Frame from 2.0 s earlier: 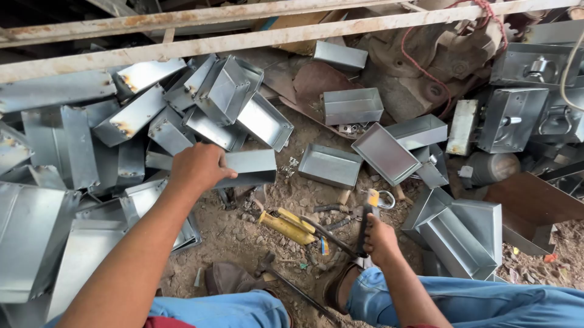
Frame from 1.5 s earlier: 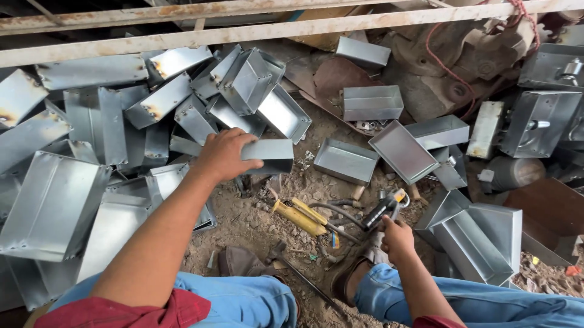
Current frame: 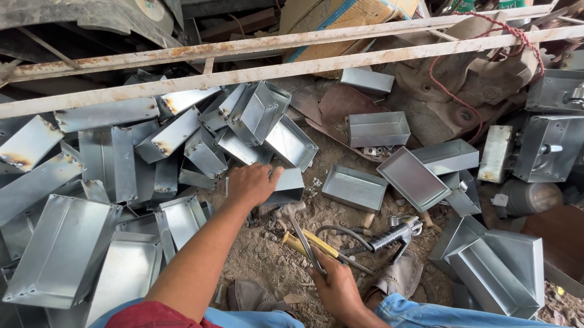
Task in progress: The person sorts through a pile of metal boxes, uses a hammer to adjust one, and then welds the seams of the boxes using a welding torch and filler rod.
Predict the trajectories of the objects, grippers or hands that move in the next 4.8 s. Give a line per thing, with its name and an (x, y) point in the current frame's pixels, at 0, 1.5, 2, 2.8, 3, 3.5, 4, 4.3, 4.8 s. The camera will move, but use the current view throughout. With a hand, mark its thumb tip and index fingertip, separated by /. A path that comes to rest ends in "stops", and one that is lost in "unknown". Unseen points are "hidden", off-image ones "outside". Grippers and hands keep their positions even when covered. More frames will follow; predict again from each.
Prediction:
yellow-tipped black welding electrode holder: (394, 235) (394, 235) (394, 235) (394, 235) (390, 235) (397, 241) (374, 227) (353, 226) (337, 222)
metal-handled hammer: (306, 242) (303, 277) (304, 302) (311, 309) stops
left hand: (280, 169)/(269, 172) (282, 181)/(271, 181) (284, 189)/(277, 174) (308, 250)/(301, 225) (309, 264)/(307, 237) (311, 271)/(306, 254) (285, 215)/(270, 218) (274, 228)/(259, 199) (277, 238)/(266, 195)
right hand: (310, 271)/(311, 246) (315, 300)/(309, 278) (320, 311)/(322, 311) (385, 245)/(399, 253) (386, 248)/(403, 253) (406, 231)/(400, 239) (376, 241)/(368, 239) (351, 249)/(344, 249) (334, 249)/(338, 255)

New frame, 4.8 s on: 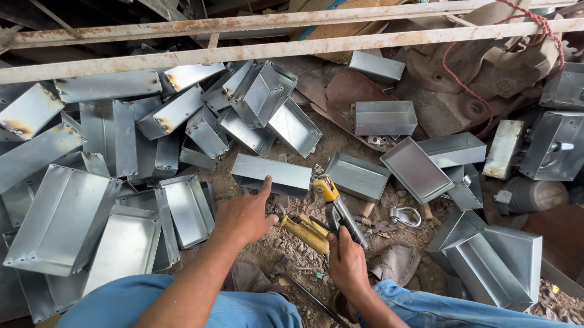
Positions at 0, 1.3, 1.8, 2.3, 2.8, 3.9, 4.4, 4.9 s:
right hand: (332, 234)/(336, 241) (330, 234)/(334, 234) (330, 233)/(333, 238) (327, 233)/(330, 239) (326, 234)/(331, 240) (333, 228)/(336, 237) (330, 226)/(332, 233) (329, 226)/(331, 229)

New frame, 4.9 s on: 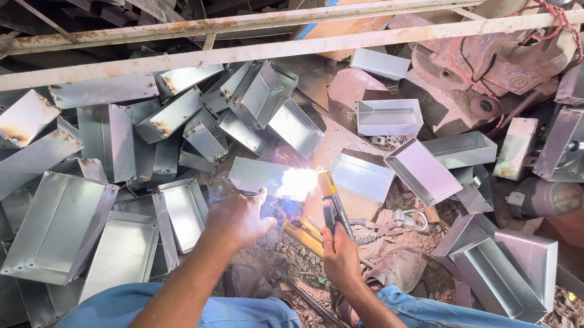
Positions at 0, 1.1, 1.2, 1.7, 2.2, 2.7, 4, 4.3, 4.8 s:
yellow-tipped black welding electrode holder: (332, 202) (333, 194) (333, 194) (341, 189) (340, 194) (341, 192) (332, 196) (321, 191) (391, 218)
left hand: (273, 223)/(261, 189) (284, 262)/(270, 252) (283, 262)/(268, 250) (285, 261)/(267, 249) (264, 205)/(263, 179) (260, 149)/(264, 151) (261, 173)/(259, 169) (251, 185)/(256, 172) (255, 188)/(260, 157)
right hand: (327, 228)/(329, 232) (327, 221)/(331, 228) (326, 222)/(331, 229) (333, 219)/(334, 225) (333, 220)/(334, 230) (335, 218)/(335, 227) (326, 221)/(327, 228) (315, 215)/(316, 223) (385, 230)/(389, 245)

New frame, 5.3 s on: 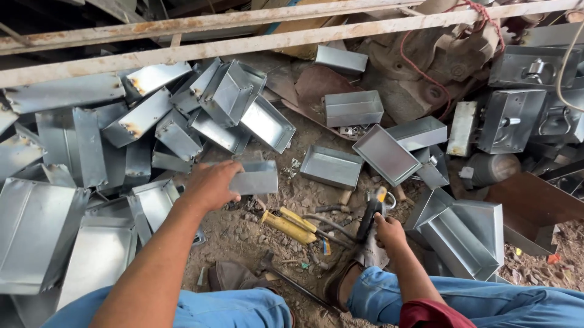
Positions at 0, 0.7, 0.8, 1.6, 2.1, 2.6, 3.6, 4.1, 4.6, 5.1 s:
metal-handled hammer: (291, 283) (289, 278) (289, 277) (302, 233) (286, 213) (303, 274) (348, 192) (303, 190) (295, 184) (297, 178)
left hand: (238, 199)/(239, 175) (252, 195)/(248, 192) (254, 192)/(249, 190) (252, 199)/(248, 204) (244, 185)/(246, 196) (239, 178)/(248, 172) (250, 191)/(248, 158) (251, 190)/(247, 157) (260, 189)/(243, 156) (275, 190)/(254, 156)
right hand: (377, 214)/(376, 225) (311, 297)/(305, 284) (314, 295)/(308, 282) (327, 258)/(328, 247) (307, 241)/(308, 226) (320, 291)/(316, 282) (345, 215)/(335, 223) (307, 208)/(302, 220) (301, 207)/(297, 218) (298, 203)/(293, 213)

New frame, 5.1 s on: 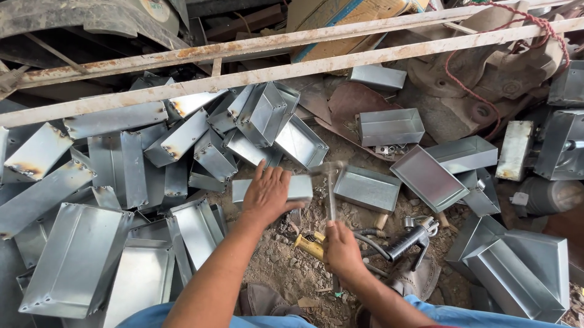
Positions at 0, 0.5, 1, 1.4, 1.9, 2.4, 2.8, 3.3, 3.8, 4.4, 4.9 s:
yellow-tipped black welding electrode holder: (410, 240) (410, 240) (410, 240) (410, 240) (410, 240) (410, 240) (417, 238) (394, 199) (336, 188) stops
metal-handled hammer: (331, 200) (334, 197) (337, 198) (325, 302) (325, 313) stops
left hand: (306, 210)/(284, 174) (305, 206)/(282, 173) (303, 205)/(283, 171) (296, 206)/(286, 158) (322, 280)/(323, 221) (322, 289)/(316, 244) (325, 290)/(319, 246) (271, 216)/(265, 199) (349, 228)/(323, 207) (355, 235)/(335, 214) (354, 235)/(334, 214)
right hand: (330, 225)/(325, 235) (334, 218)/(330, 231) (340, 214)/(336, 228) (341, 316)/(343, 316) (398, 254)/(394, 253) (415, 260)/(431, 256) (427, 245)/(423, 249) (398, 218)/(389, 215) (339, 215)/(341, 219) stops

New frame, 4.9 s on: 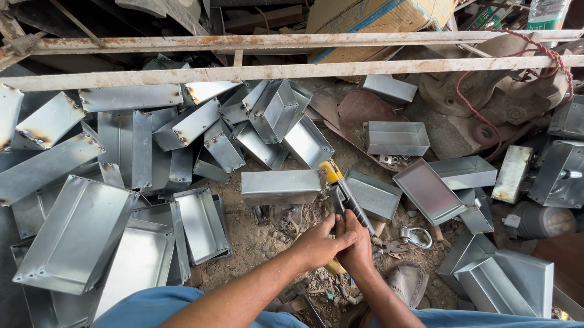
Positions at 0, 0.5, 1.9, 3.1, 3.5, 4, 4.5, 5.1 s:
yellow-tipped black welding electrode holder: (342, 191) (347, 190) (349, 192) (341, 201) (344, 199) (348, 208) (344, 209) (359, 204)
left hand: (356, 235)/(336, 214) (356, 243)/(335, 213) (362, 247)/(343, 223) (365, 257)/(341, 241) (367, 260)/(344, 237) (369, 270)/(337, 234) (369, 269)/(338, 239) (374, 272)/(345, 237)
right hand: (339, 219)/(341, 224) (349, 214)/(340, 222) (341, 229)/(345, 219) (341, 228)/(343, 231) (352, 242)/(354, 228) (345, 237)/(347, 241) (341, 237)/(343, 241) (353, 232)/(351, 237)

